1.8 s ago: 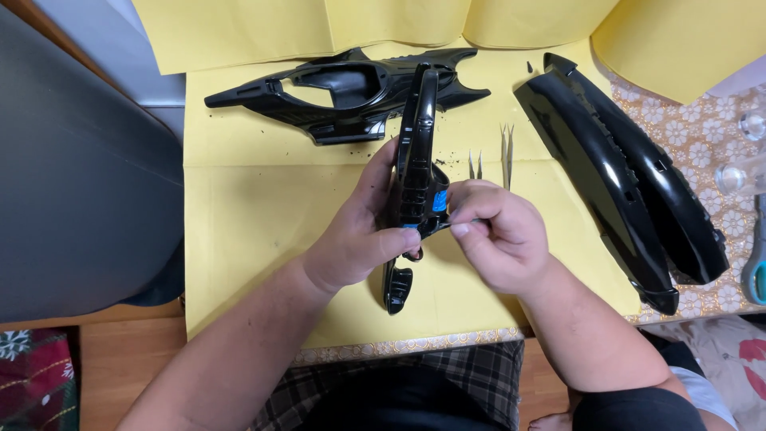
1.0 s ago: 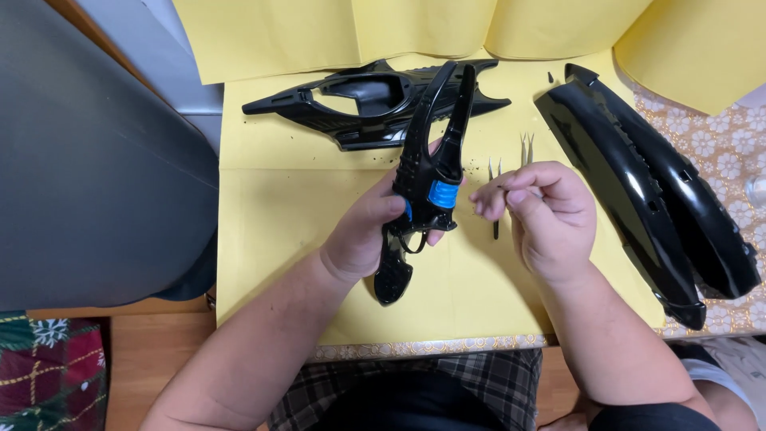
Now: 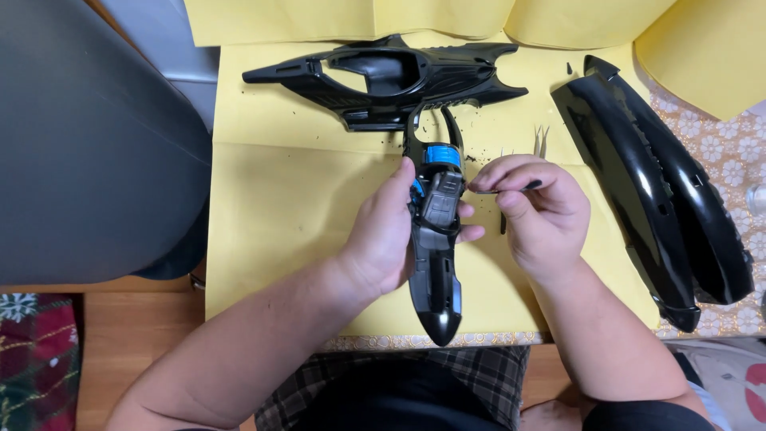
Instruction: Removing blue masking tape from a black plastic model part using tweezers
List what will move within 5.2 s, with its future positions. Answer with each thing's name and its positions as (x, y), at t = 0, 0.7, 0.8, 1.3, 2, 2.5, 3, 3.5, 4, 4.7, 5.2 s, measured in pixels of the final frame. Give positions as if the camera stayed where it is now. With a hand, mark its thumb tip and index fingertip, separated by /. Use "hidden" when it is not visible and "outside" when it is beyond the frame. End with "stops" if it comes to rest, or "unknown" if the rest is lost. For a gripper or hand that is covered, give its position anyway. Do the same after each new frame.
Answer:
black plastic model part with blue tape: (439, 198) (442, 209) (444, 210) (442, 214) (442, 215) (442, 215) (442, 216) (441, 213) (449, 221) stops
small thin metal blade tool: (505, 189) (479, 203) (477, 193) (477, 198) (474, 205) (473, 201) (468, 203) (465, 205) (546, 172) (512, 204) (510, 200)
left hand: (415, 161)/(453, 180) (420, 160)/(455, 183) (429, 157)/(454, 179) (458, 199)/(462, 153) (448, 194)/(456, 160) (450, 195)/(460, 165) (449, 196)/(459, 168) (448, 192)/(457, 167) (470, 236)/(491, 166) (446, 189)/(487, 166) (447, 190)/(485, 160)
right hand: (498, 194)/(504, 190) (467, 203)/(475, 201) (478, 195)/(483, 194) (474, 202)/(490, 204) (484, 201)/(477, 202) (482, 197)/(477, 203) (476, 200)/(473, 203) (472, 202)/(467, 205) (542, 168)/(550, 168) (513, 201)/(516, 200) (517, 197)/(513, 199)

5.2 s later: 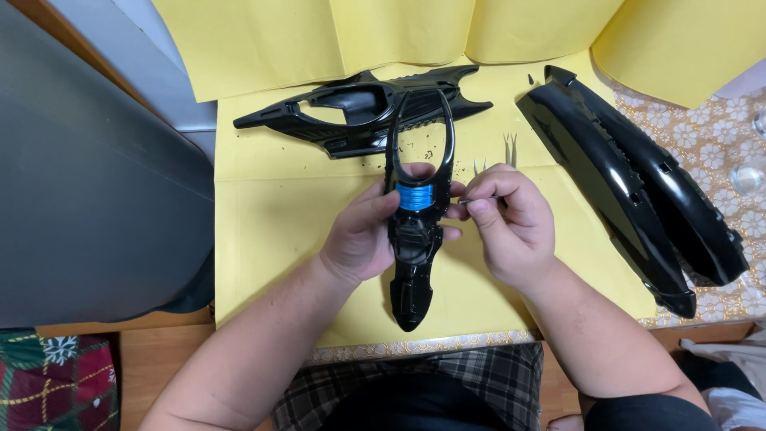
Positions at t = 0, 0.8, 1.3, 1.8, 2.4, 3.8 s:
black plastic model part with blue tape: (414, 223) (421, 226) (418, 225) (416, 225) (415, 223) (419, 204)
small thin metal blade tool: (469, 201) (447, 201) (444, 198) (442, 198) (440, 196) (455, 178)
left hand: (402, 197)/(438, 168) (412, 206)/(439, 176) (408, 204)/(437, 178) (409, 202)/(436, 179) (405, 200)/(435, 179) (411, 183)/(427, 165)
right hand: (474, 197)/(471, 199) (459, 197)/(451, 203) (452, 195)/(450, 199) (455, 196)/(450, 200) (449, 192)/(445, 195) (458, 179)/(458, 179)

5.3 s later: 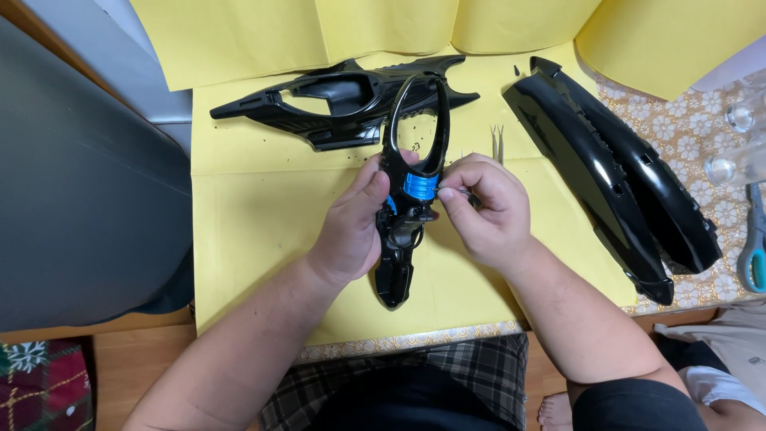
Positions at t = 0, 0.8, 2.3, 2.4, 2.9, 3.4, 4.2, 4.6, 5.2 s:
black plastic model part with blue tape: (407, 204) (406, 202) (415, 187) (415, 188) (413, 184) (417, 185) (403, 190) (407, 192) (401, 182)
small thin metal blade tool: (445, 189) (450, 184) (483, 147) (490, 138) hidden hidden (427, 200) (414, 206) hidden
left hand: (386, 176)/(417, 159) (388, 175)/(415, 156) (414, 197)/(412, 161) (423, 202)/(415, 162) (430, 200)/(412, 151) (435, 215)/(404, 154) (418, 207)/(395, 158) (418, 216)/(394, 160) (399, 180)/(389, 161)
right hand: (442, 187)/(445, 191) (447, 179)/(446, 186) (489, 146)/(487, 144) (495, 141)/(492, 138) (477, 179)/(461, 189) (509, 137)/(507, 125) (422, 199)/(422, 199) (417, 202)/(422, 204) (418, 194)/(421, 197)

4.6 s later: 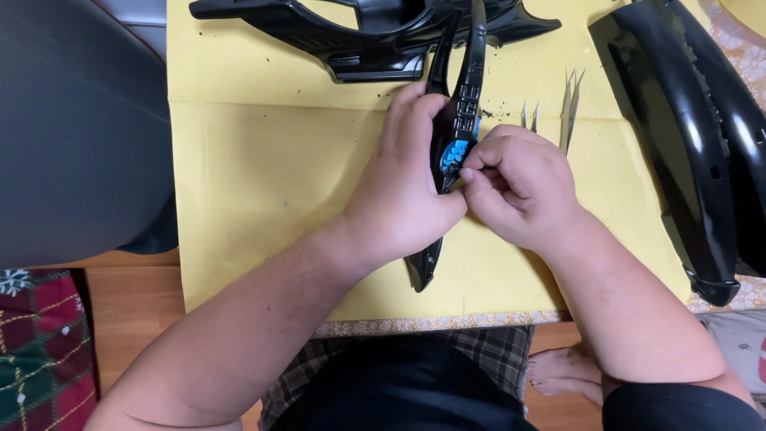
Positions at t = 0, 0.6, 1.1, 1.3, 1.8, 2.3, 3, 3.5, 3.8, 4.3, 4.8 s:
black plastic model part with blue tape: (455, 151) (453, 138) (457, 140) (459, 137) (460, 139) (454, 135) (456, 137) stops
small thin metal blade tool: (464, 171) hidden hidden hidden hidden hidden hidden hidden hidden (507, 167) (497, 168)
left hand: (465, 183)/(444, 105) (452, 136)/(439, 106) (459, 155)/(435, 117) (460, 151)/(439, 117) (466, 154)/(440, 113) (460, 153)/(426, 118) (461, 154)/(429, 119) (461, 154)/(431, 120) (462, 156)/(431, 120) (467, 153)/(442, 118) (461, 152)/(438, 115)
right hand: (468, 167)/(475, 171) (477, 158)/(480, 162) (480, 168)/(484, 176) (486, 168)/(484, 179) (479, 167)/(480, 174) (484, 164)/(486, 169) (483, 167)/(485, 174) (480, 168)/(479, 175) (476, 168)/(477, 172) (485, 165)/(489, 172) (479, 166)/(480, 175)

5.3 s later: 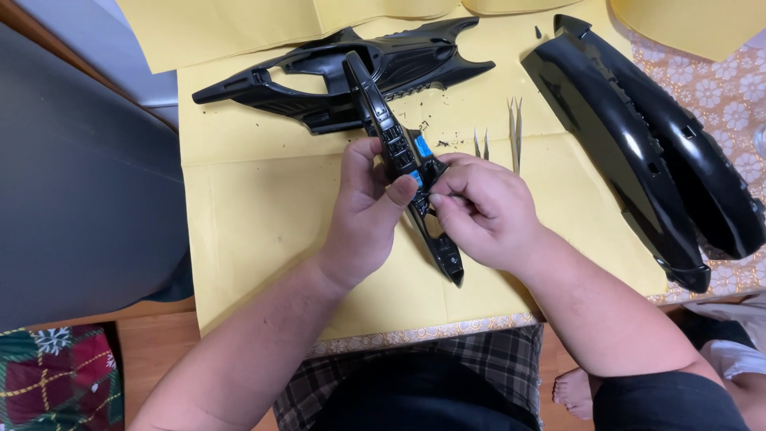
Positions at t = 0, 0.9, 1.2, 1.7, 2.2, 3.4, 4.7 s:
black plastic model part with blue tape: (412, 168) (413, 171) (413, 171) (414, 169) (408, 169) (414, 201) (406, 200)
black tweezers: (481, 147) (481, 147) (481, 147) (481, 147) (481, 147) (561, 135) (475, 203)
left hand: (414, 181)/(395, 153) (418, 184)/(395, 156) (417, 185)/(395, 157) (417, 183)/(391, 155) (397, 172)/(396, 136) (421, 181)/(431, 168) (419, 167)/(424, 172)
right hand: (433, 192)/(434, 199) (441, 195)/(444, 199) (434, 201)/(436, 207) (440, 196)/(439, 199) (487, 150)/(486, 147) (557, 138)/(523, 131) (448, 212)/(451, 201)

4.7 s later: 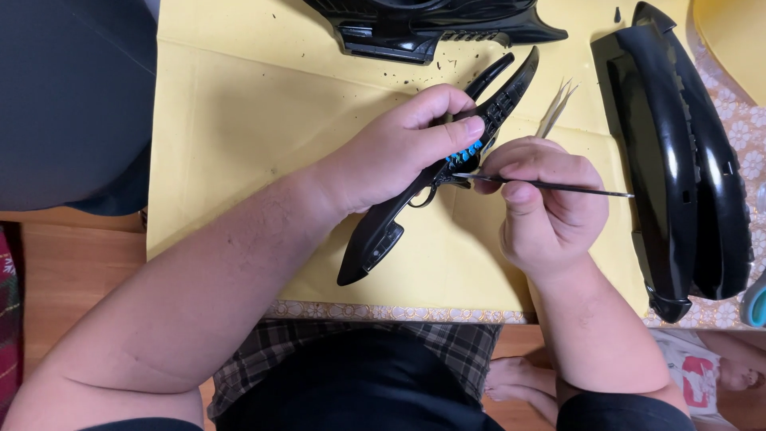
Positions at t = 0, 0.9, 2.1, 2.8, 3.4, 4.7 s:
black plastic model part with blue tape: (448, 162) (446, 168) (446, 167) (446, 166) (444, 165) (455, 122)
black tweezers: (542, 184) (522, 193) (525, 189) (549, 178) (534, 183) (544, 153)
left hand: (480, 125)/(478, 133) (479, 127)/(477, 137) (482, 128)/(477, 137) (476, 124)/(468, 139) (473, 118)/(466, 135) (451, 117)/(444, 94)
right hand: (519, 187)/(516, 175) (491, 190)/(494, 178) (498, 188)/(493, 175) (521, 177)/(523, 162) (500, 179)/(509, 166) (523, 154)/(524, 144)

